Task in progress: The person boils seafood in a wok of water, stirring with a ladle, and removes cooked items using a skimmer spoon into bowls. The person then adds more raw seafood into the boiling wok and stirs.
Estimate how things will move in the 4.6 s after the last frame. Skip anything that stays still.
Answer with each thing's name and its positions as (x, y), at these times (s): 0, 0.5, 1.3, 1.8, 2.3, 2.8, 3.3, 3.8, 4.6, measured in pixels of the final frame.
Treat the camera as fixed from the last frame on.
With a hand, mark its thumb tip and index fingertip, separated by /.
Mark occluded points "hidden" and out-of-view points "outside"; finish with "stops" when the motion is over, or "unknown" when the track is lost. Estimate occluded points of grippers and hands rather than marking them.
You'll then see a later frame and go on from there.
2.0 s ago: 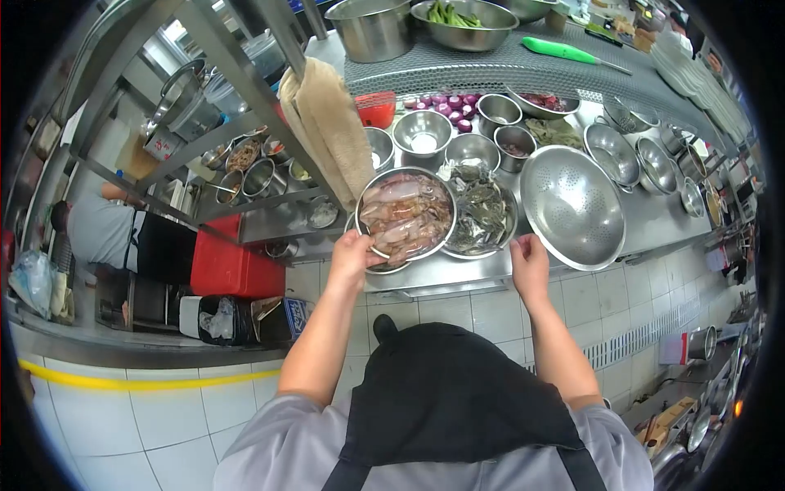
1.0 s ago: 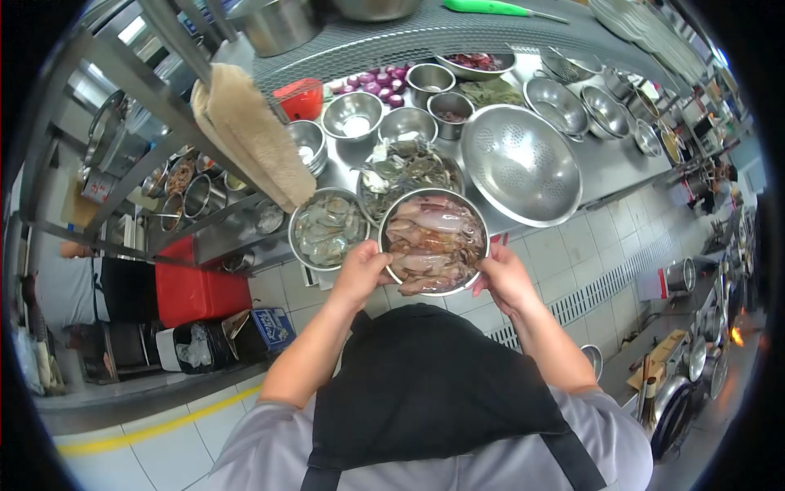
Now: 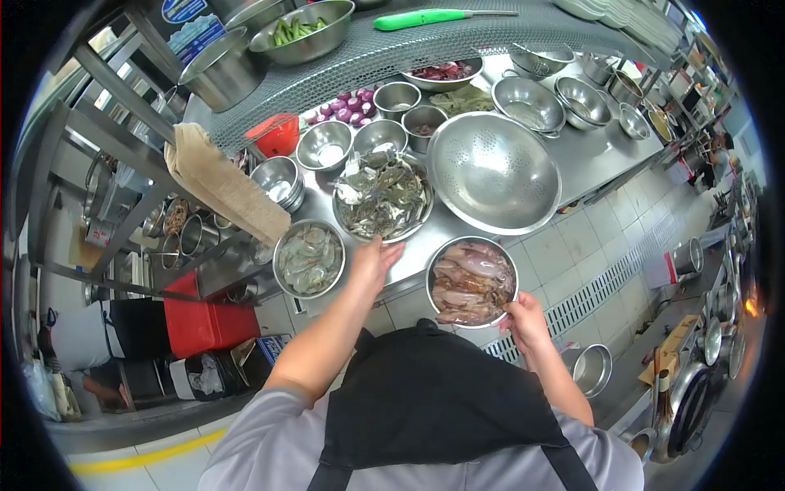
steel bowl of raw squid: (472, 282) (441, 277) (403, 259) (344, 245) (321, 225) stops
steel bowl of crab pieces: (383, 196) (384, 172) stops
steel bowl of raw shrimp: (309, 259) (309, 259) (317, 259) (296, 302) (311, 317) (384, 281) (386, 254) stops
beige towel: (226, 184) (226, 184) (226, 184) (226, 184) (226, 184) (226, 184) (226, 184) (222, 175) (224, 161)
left hand: (376, 235)/(386, 239) (374, 205)/(382, 211) (295, 290)/(299, 289) (277, 335)/(279, 329) (286, 344)/(291, 340) (353, 307)/(356, 308) (359, 290)/(365, 292) (243, 201)/(203, 199) (197, 216)/(190, 201)
right hand: (504, 305)/(501, 302) (476, 293)/(472, 290) (436, 270)/(430, 267) (373, 246)/(375, 246) (386, 271)/(380, 274) (418, 276)/(416, 276) (429, 248)/(428, 254) (433, 270)/(430, 282) (401, 190)/(400, 199)

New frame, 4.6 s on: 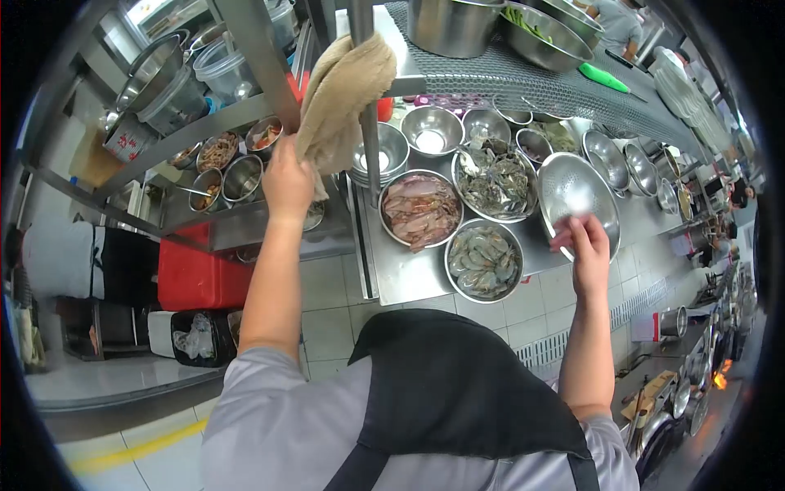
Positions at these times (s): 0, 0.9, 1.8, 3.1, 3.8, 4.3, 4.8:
beige towel: (341, 104) (381, 110) (394, 77) (369, 84) (345, 67) hidden hidden
left hand: (299, 157)/(296, 135) (316, 194)/(306, 163) (360, 106)/(354, 88) (348, 115)/(334, 83) (362, 122)/(360, 105) (505, 269)/(518, 239) (588, 431)/(600, 427)
right hand: (575, 219)/(566, 225) (333, 219)/(351, 195) (410, 212)/(420, 194) (348, 256)/(350, 247) (479, 461)/(482, 458) outside outside

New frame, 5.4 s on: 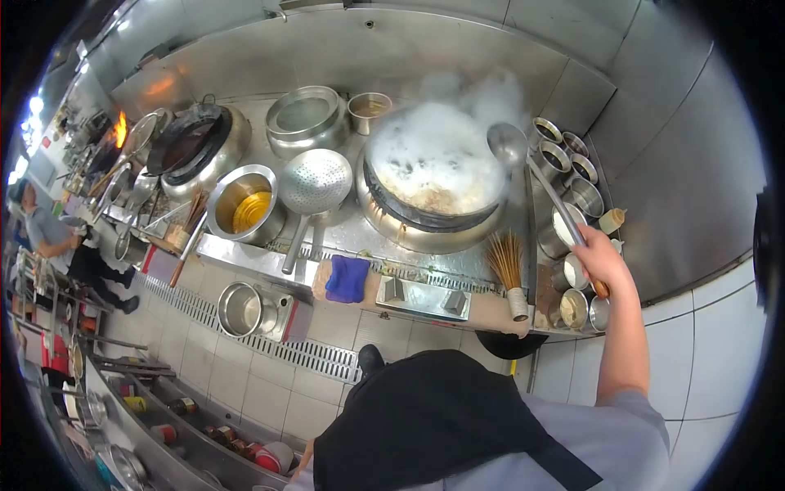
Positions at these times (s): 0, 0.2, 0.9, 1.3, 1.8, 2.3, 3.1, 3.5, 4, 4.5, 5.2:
long steel ladle with wooden handle: (540, 178) (510, 203) (429, 199) (446, 199) (406, 213) (465, 166) (486, 173) (515, 168) (498, 202) (507, 188) (493, 173)
left hand: (329, 440)/(325, 439) (301, 422)/(300, 418) (305, 406)/(304, 404) (313, 389)/(309, 387) (323, 410)/(319, 407) (324, 411)/(320, 408) (321, 401)/(316, 396) (321, 389)/(316, 384) (318, 397)/(314, 392) (318, 409)/(317, 413) (319, 402)/(316, 395)
right hand: (573, 250)/(568, 234) (557, 282)/(551, 271) (485, 261)/(486, 261) (497, 251)/(484, 248) (448, 259)/(434, 257) (505, 247)/(502, 220) (511, 234)/(504, 229) (580, 258)/(570, 223) (526, 264)/(524, 235) (501, 205)/(494, 195) (539, 245)/(528, 213)

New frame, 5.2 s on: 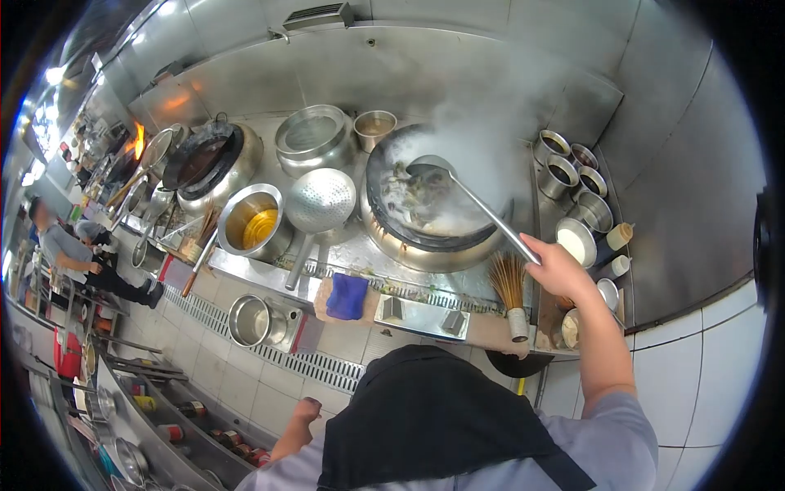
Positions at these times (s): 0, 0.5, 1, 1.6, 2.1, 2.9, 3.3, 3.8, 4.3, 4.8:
long steel ladle with wooden handle: (472, 196) (477, 230) (514, 189) (519, 226) (494, 231) (482, 234) (460, 231) (475, 234) (438, 234) (370, 250)
right hand: (531, 267)/(521, 234) (524, 292)/(518, 263) (540, 259)/(544, 233) (562, 295)/(555, 275) (548, 282)/(537, 279) (539, 284)/(533, 285) (506, 281)/(504, 282) (522, 286)/(523, 289) (494, 272)/(476, 273) (412, 300)/(406, 295)

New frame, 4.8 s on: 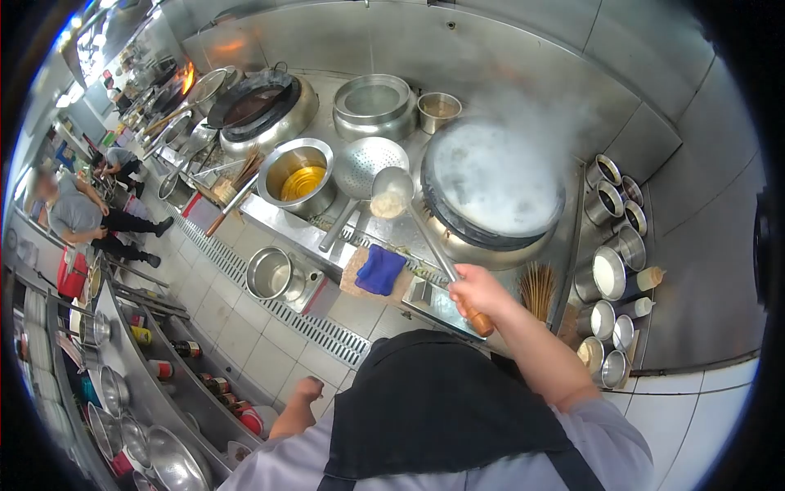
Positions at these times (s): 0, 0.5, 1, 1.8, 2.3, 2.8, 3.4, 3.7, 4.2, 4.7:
long steel ladle with wooden handle: (423, 230) (554, 178) (528, 217) (543, 219) (561, 199) (534, 235) (537, 222) (556, 221) (546, 226) (562, 182)
left hand: (319, 389)/(318, 386) (319, 388)/(317, 385) (429, 290)/(429, 283) (474, 258)/(485, 224) (450, 287)/(456, 267) (432, 342)/(434, 344) (446, 321)/(451, 321) (440, 328)/(445, 328) (312, 291)/(313, 291) (324, 370)/(322, 369)
right hand: (454, 289)/(448, 283) (563, 240)/(566, 217) (533, 251)/(530, 247) (583, 310)/(584, 274) (570, 265)/(578, 241) (539, 278)/(545, 254) (549, 304)/(560, 275) (577, 300)/(583, 271) (582, 307)/(583, 280) (580, 249)/(585, 226)

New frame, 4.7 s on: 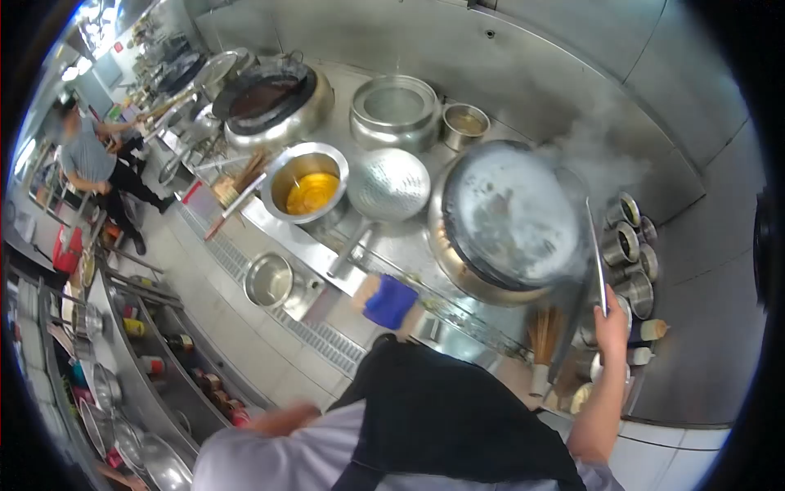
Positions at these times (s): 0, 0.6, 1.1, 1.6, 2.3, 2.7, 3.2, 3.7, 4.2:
long steel ladle with wooden handle: (592, 236) (575, 243) (579, 261) (544, 132) (400, 123) (413, 138) (431, 194) (592, 217) (587, 240)
perforated steel skimmer: (388, 188) (388, 188) (388, 188) (386, 188) (388, 168) (390, 163) (379, 143) (477, 113) (489, 160)
left hand: (322, 389)/(319, 386) (312, 430)/(313, 431) (324, 423)/(320, 424) (347, 270)/(337, 267) (382, 237)/(378, 236) (385, 230)/(381, 230) (370, 236)/(357, 229) (430, 211)/(418, 188) (438, 215)/(431, 200)
right hand: (598, 309)/(607, 285) (577, 317)/(587, 294) (577, 328)/(587, 306) (534, 227)/(538, 208) (410, 144)/(413, 146) (437, 175)/(432, 174) (469, 283)/(473, 256) (591, 300)/(595, 280) (592, 329)/(593, 312)

